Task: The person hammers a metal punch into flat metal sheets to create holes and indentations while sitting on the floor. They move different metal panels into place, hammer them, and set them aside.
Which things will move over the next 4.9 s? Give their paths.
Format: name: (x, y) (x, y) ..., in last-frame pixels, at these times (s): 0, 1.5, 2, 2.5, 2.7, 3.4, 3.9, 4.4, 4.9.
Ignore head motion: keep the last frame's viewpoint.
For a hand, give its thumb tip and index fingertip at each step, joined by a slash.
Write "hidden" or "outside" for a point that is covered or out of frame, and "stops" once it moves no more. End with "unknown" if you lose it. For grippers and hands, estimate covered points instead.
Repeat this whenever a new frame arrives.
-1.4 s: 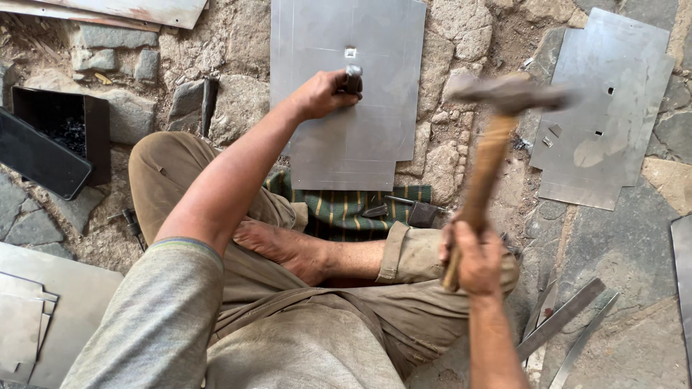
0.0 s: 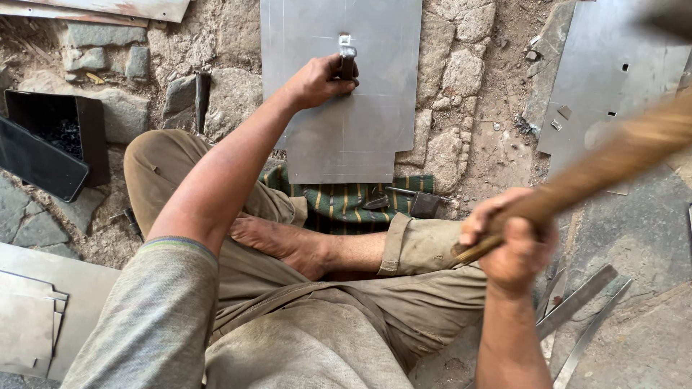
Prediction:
ball-peen hammer with wooden handle: (605, 162) (393, 105) (469, 155) (464, 143) (584, 128) (452, 138) (604, 197) (454, 144) (453, 157)
thick steel chisel punch: (347, 63) (344, 74) (309, 80) (308, 78) (320, 75) (305, 81) (327, 85) (307, 81) (308, 80)
left hand: (352, 87)/(352, 76) (347, 90)/(348, 78) (325, 88)/(313, 75) (327, 86)/(314, 76) (335, 86)/(318, 65) (323, 85)/(311, 72) (340, 90)/(330, 76) (321, 85)/(306, 76) (324, 85)/(306, 78)
right hand: (515, 227)/(504, 210) (415, 165)/(424, 166) (450, 211)/(446, 214) (448, 205)/(442, 207) (519, 208)/(504, 195) (441, 196)/(434, 199) (481, 208)/(478, 187) (440, 198)/(434, 202) (443, 208)/(433, 213)

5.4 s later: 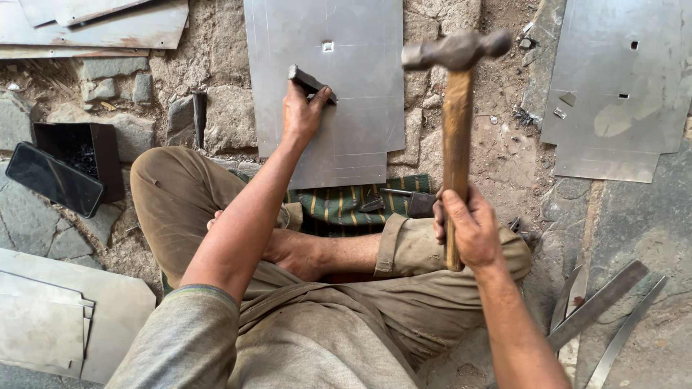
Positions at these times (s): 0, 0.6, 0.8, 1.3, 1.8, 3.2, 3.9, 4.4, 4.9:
ball-peen hammer with wooden handle: (457, 130) (407, 115) (453, 120) (462, 145) (428, 131) (528, 261) (522, 240) (542, 172) (448, 123)
thick steel chisel punch: (310, 84) (322, 83) (310, 89) (312, 85) (351, 85) (325, 63) (364, 67) (394, 64) (395, 71)
notched metal sheet with two punched holes: (328, 70) (328, 70) (328, 70) (328, 70) (328, 70) (399, 39) (380, 64) stops
left hand: (329, 88)/(310, 79) (338, 92)/(320, 76) (326, 92)/(309, 83) (331, 88)/(315, 77) (351, 91)/(346, 81) (339, 80)/(317, 78) (373, 65)/(360, 49) (400, 74)/(398, 57) (397, 85)/(398, 71)
right hand: (450, 192)/(441, 195) (420, 161)/(430, 165) (449, 183)/(445, 192) (443, 199)/(433, 202) (429, 175)/(432, 178) (510, 278)/(491, 278) (495, 272)/(481, 273) (491, 231)/(478, 226) (454, 170)/(455, 180)

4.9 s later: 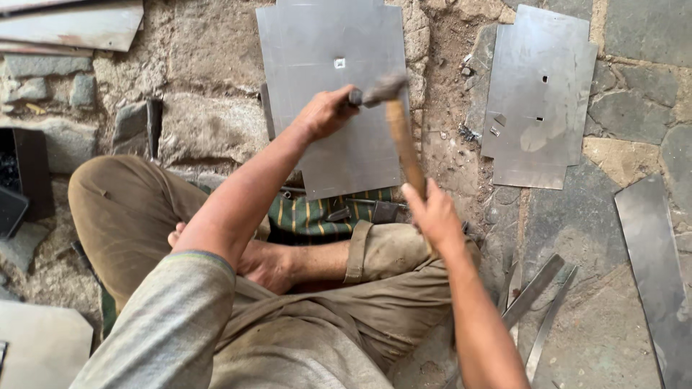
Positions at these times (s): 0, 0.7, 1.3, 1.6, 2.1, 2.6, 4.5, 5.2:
ball-peen hammer with wooden handle: (404, 146) (454, 230) (459, 238) (469, 258) (459, 245) (457, 254) hidden hidden
thick steel chisel punch: (353, 100) (294, 69) (302, 112) (323, 95) (158, 98) hidden hidden hidden
notched metal sheet with two punched holes: (337, 89) (337, 89) (335, 124) (348, 117) (348, 117) (348, 117) (379, 135) (445, 91)
thin dark tapered punch: (155, 128) (155, 128) (155, 128) (155, 128) (155, 114) (155, 101) hidden hidden
left hand: (356, 112)/(356, 100) (291, 57)/(295, 58) (308, 110)/(293, 101) (329, 90)/(304, 75) (182, 108)/(164, 102) (153, 82)/(148, 95) (316, 172)/(341, 160) outside
right hand: (413, 187)/(414, 196) (439, 261)/(430, 265) (444, 273)/(434, 273) (454, 283)/(442, 283) (446, 270)/(435, 272) (444, 279)/(435, 281) unknown

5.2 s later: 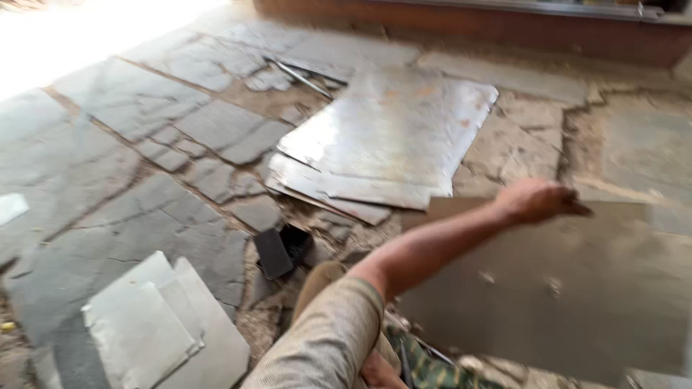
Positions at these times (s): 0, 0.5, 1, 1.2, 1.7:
ball-peen hammer with wooden handle: hidden outside (506, 334) (471, 311) outside
notched metal sheet with two punched holes: (541, 286) (435, 264) stops
left hand: (585, 220)/(569, 209) (417, 275)/(423, 247) (418, 285)/(417, 273) (420, 282)/(419, 276) (415, 274)/(416, 274)

